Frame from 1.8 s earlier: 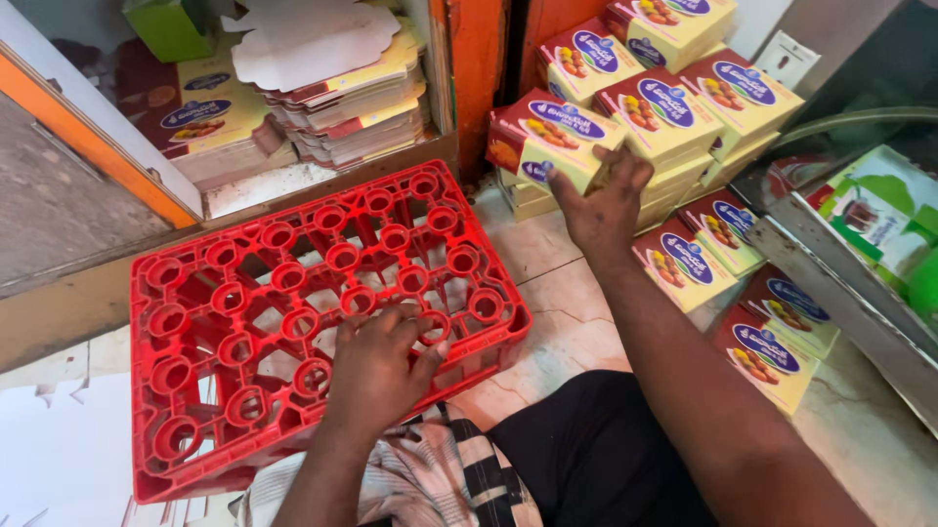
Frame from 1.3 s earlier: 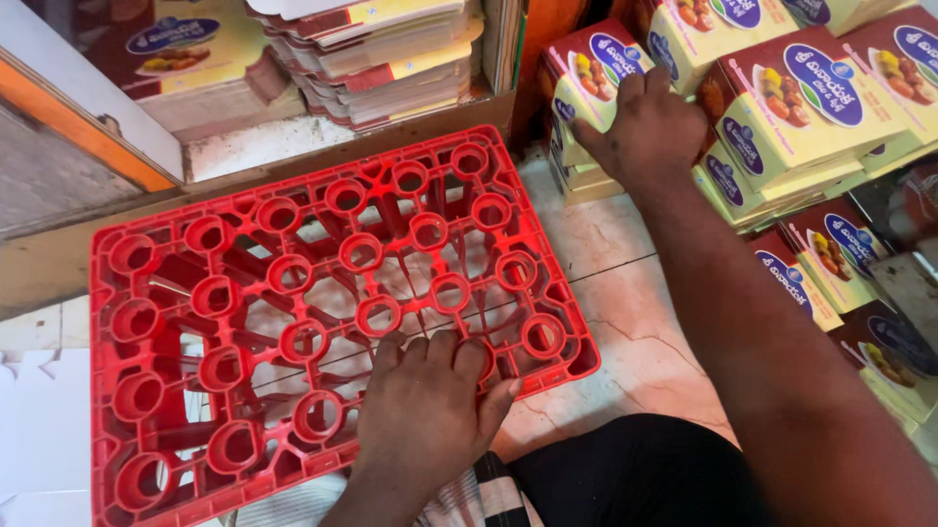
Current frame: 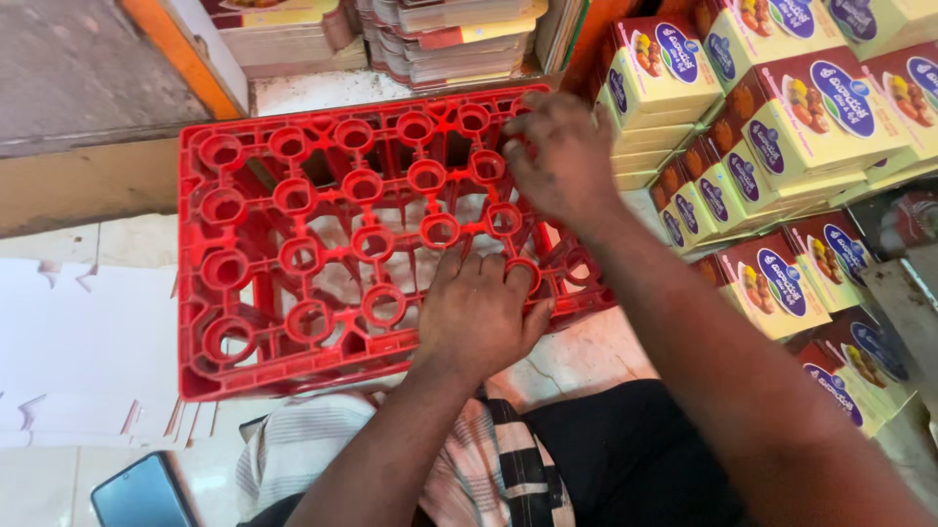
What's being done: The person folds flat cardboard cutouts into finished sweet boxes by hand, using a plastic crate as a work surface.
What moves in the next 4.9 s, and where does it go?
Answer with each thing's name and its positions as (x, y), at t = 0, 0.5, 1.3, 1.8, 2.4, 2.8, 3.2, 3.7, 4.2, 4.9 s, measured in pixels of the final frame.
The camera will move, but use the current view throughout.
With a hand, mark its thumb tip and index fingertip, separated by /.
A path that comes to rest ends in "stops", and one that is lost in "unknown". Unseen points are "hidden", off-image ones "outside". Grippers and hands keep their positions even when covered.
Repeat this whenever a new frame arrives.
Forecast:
flat cardboard box cutout: (81, 344) (81, 344) (30, 362) (0, 361) outside (252, 305) (349, 282) (398, 255) (413, 253) (411, 232)
left hand: (546, 308)/(514, 286) (170, 266)/(155, 266) (169, 401)/(164, 405) (80, 393)/(77, 398) (153, 338)/(143, 341) (456, 423)/(427, 416) (394, 392)/(368, 387) (410, 390)/(384, 391) (381, 370)/(361, 362) (105, 336)/(90, 323)
right hand: (512, 155)/(514, 131) (470, 256)/(469, 210) (465, 258)/(462, 229) (441, 268)/(458, 240) (420, 287)/(437, 267) (470, 281)/(465, 270) (538, 236)/(524, 227) (573, 221)/(557, 216) (583, 240)/(580, 213) (577, 216)/(556, 199)

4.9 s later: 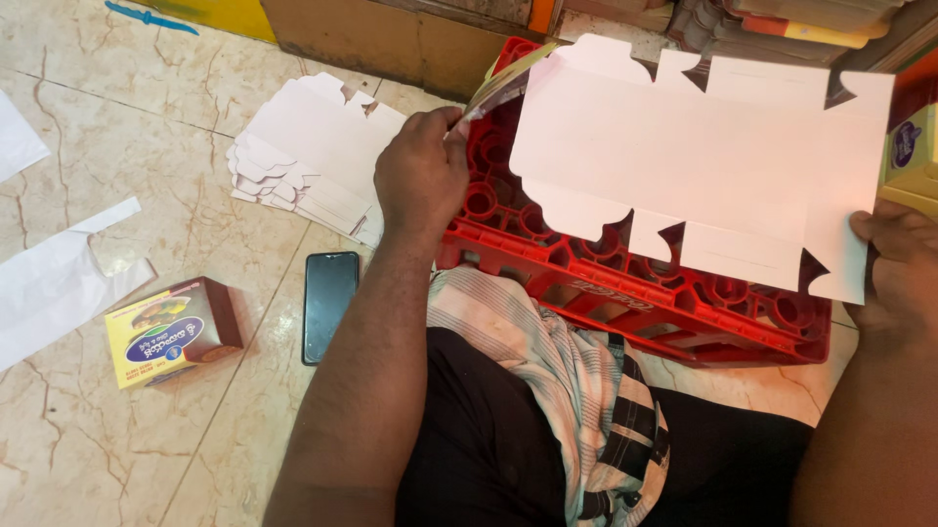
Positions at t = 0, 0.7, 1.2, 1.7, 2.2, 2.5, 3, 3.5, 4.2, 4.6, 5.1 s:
flat cardboard box cutout: (701, 164) (781, 138) (768, 152) stops
flat cardboard box cutout with loose film: (501, 85) (426, 68) (460, 46) (719, 174) (684, 189) (678, 191) (674, 191) (670, 190) (715, 257) (711, 266) (700, 256)
left hand: (464, 131)/(458, 118) (399, 101)/(393, 97) (427, 117)/(420, 89) (595, 181)/(557, 157) (517, 161)/(499, 155) (511, 157)/(502, 162) (504, 152)/(496, 160) (505, 153)/(507, 158) (572, 192)/(564, 186) (584, 193)/(564, 175) (585, 163)/(570, 143)
right hand: (866, 222)/(843, 200) (881, 223)/(878, 201) (855, 229)/(912, 211) (792, 228)/(838, 191) (665, 275)/(671, 233) (666, 275)/(673, 233) (662, 282)/(666, 239) (665, 287)/(671, 242) (662, 272)/(680, 225) (623, 288)/(638, 238) (617, 294)/(631, 242)

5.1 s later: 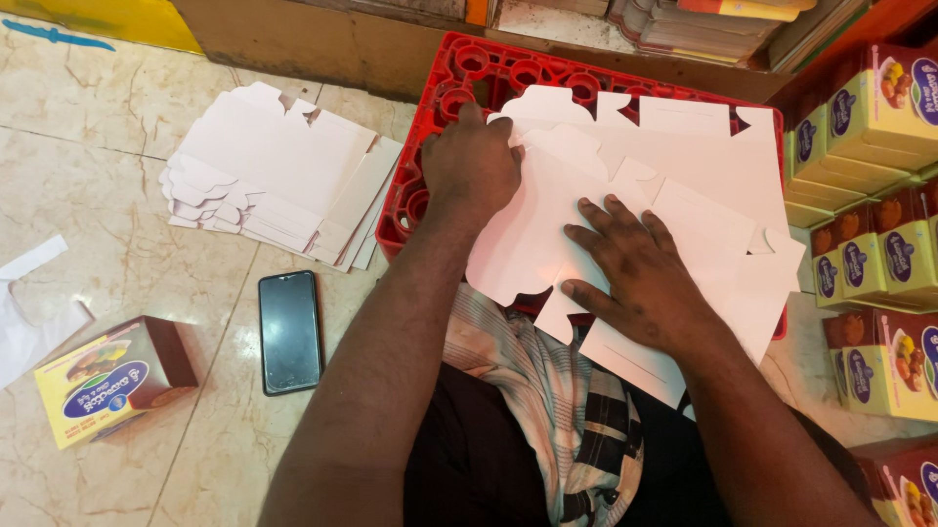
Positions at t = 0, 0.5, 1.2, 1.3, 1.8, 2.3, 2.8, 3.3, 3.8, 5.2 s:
flat cardboard box cutout with loose film: (630, 252) (626, 253) (619, 254) (620, 254) (619, 255) (621, 256) (691, 274) (703, 276) (722, 277) (714, 285)
left hand: (518, 152)/(500, 132) (503, 146)/(506, 147) (506, 148)/(503, 141) (506, 149)/(504, 141) (506, 152)/(506, 143) (509, 157)/(509, 144) (616, 217)/(634, 201) (659, 206)/(642, 183) (652, 225)/(663, 183) (655, 223)/(635, 212)
right hand: (565, 286)/(573, 230) (562, 287)/(569, 231) (566, 301)/(568, 241) (567, 301)/(569, 241) (574, 303)/(571, 244) (574, 305)/(572, 247) (625, 245)/(657, 186) (680, 243)/(698, 238) (693, 254)/(714, 255) (687, 253)/(713, 264)

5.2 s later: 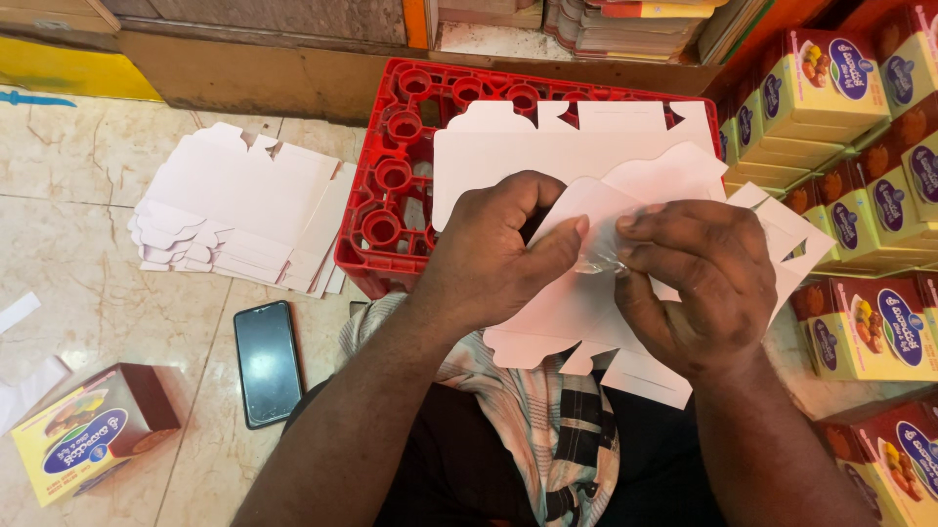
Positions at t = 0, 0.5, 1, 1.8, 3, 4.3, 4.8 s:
flat cardboard box cutout with loose film: (645, 275) (643, 276) (643, 272) (607, 255) (598, 254) stops
left hand: (583, 224)/(570, 216) (590, 227)/(555, 250) (601, 239)/(602, 190) (487, 195)/(491, 192) (477, 180)/(482, 178) (499, 219)/(482, 200) (466, 182)/(466, 168)
right hand: (619, 249)/(639, 256) (614, 256)/(635, 265) (631, 240)/(647, 238) (556, 269)/(564, 219) stops

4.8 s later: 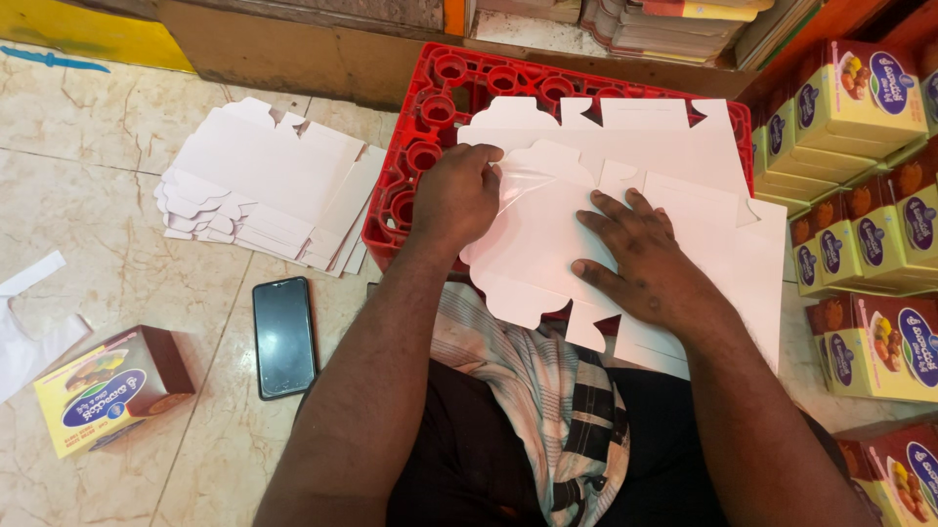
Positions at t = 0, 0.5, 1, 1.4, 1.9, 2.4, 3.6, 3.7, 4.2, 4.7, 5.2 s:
flat cardboard box cutout with loose film: (623, 252) (624, 254) (622, 252) (611, 249) (602, 251) (602, 253) (606, 250) (604, 250) (604, 253) (597, 227) (629, 232)
left hand: (493, 172)/(494, 158) (511, 168)/(493, 181) (507, 179)/(504, 155) (500, 160)/(496, 138) (517, 184)/(512, 169) (511, 178)/(513, 180) (490, 168)/(489, 155) (480, 159)/(483, 137) (603, 252)/(568, 184) (537, 205)/(508, 161) (502, 294)/(515, 245)
right hand: (576, 265)/(586, 218) (575, 264)/(586, 218) (572, 259)/(581, 214) (516, 181)/(526, 166) (535, 172)/(536, 175) (534, 169)/(532, 177) (580, 134)/(578, 138) (597, 129)/(591, 135) (688, 117)/(637, 123) (672, 159)/(666, 157) (564, 327)/(559, 252)

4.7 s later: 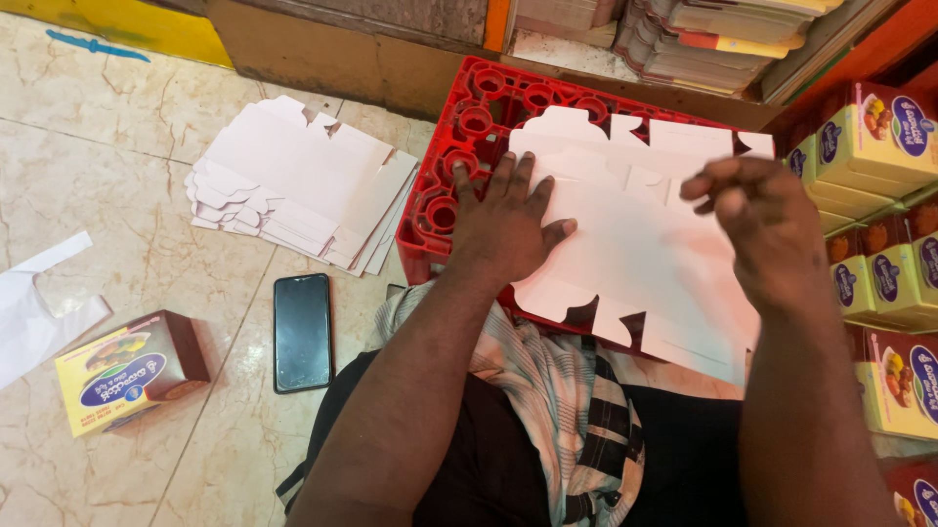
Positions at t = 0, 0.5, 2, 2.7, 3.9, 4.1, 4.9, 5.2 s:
flat cardboard box cutout: (660, 149) (660, 149) (660, 149) (664, 204) (663, 208) (669, 212) (650, 206) (658, 232)
flat cardboard box cutout with loose film: (638, 252) (673, 259) (216, 90) (248, 201) stops
left hand: (573, 225)/(545, 181) (534, 309)/(550, 263) (262, 179)/(240, 164) (576, 292)/(573, 233) (550, 227)/(532, 215) (535, 229)/(522, 208) (563, 265)/(550, 223) (575, 263)/(560, 246)
right hand: (715, 192)/(706, 189) (595, 348)/(594, 273) (649, 284)/(661, 233) (659, 292)/(668, 245) (579, 286)/(599, 231) (588, 287)/(608, 232) (605, 314)/(625, 235) (636, 289)/(641, 274)

